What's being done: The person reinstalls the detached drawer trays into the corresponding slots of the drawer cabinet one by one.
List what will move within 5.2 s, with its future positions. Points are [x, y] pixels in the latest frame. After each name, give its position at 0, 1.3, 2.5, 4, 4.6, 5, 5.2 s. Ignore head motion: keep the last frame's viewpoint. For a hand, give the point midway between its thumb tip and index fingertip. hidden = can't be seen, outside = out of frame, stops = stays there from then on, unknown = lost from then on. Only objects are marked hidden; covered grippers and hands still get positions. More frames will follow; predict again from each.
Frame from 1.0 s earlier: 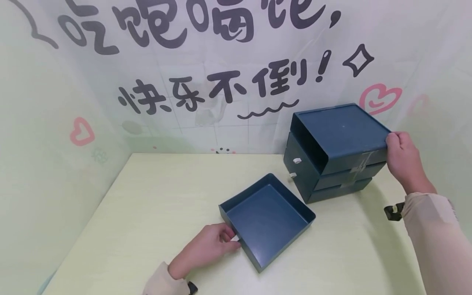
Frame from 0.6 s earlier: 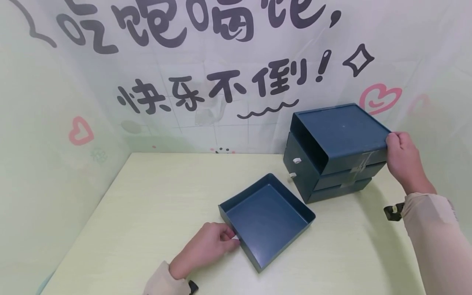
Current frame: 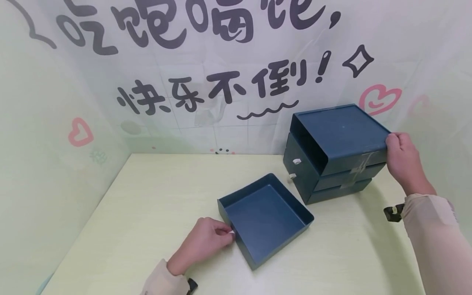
dark blue drawer tray with white pull tab: [265, 220] [249, 201] [250, 168] [272, 160] [276, 157] stops
left hand: [227, 236] [221, 220] [217, 191] [234, 176] [240, 170] [243, 167] [245, 168]

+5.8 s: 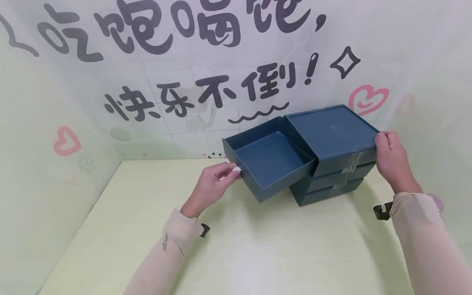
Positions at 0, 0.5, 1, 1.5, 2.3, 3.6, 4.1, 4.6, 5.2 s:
dark blue drawer tray with white pull tab: [269, 158] [272, 159] [274, 157] [275, 156] [280, 154] [286, 153] [290, 152] [294, 151] [297, 150]
left hand: [234, 173] [236, 171] [236, 166] [238, 163] [247, 159] [263, 154] [270, 153] [278, 151] [284, 150]

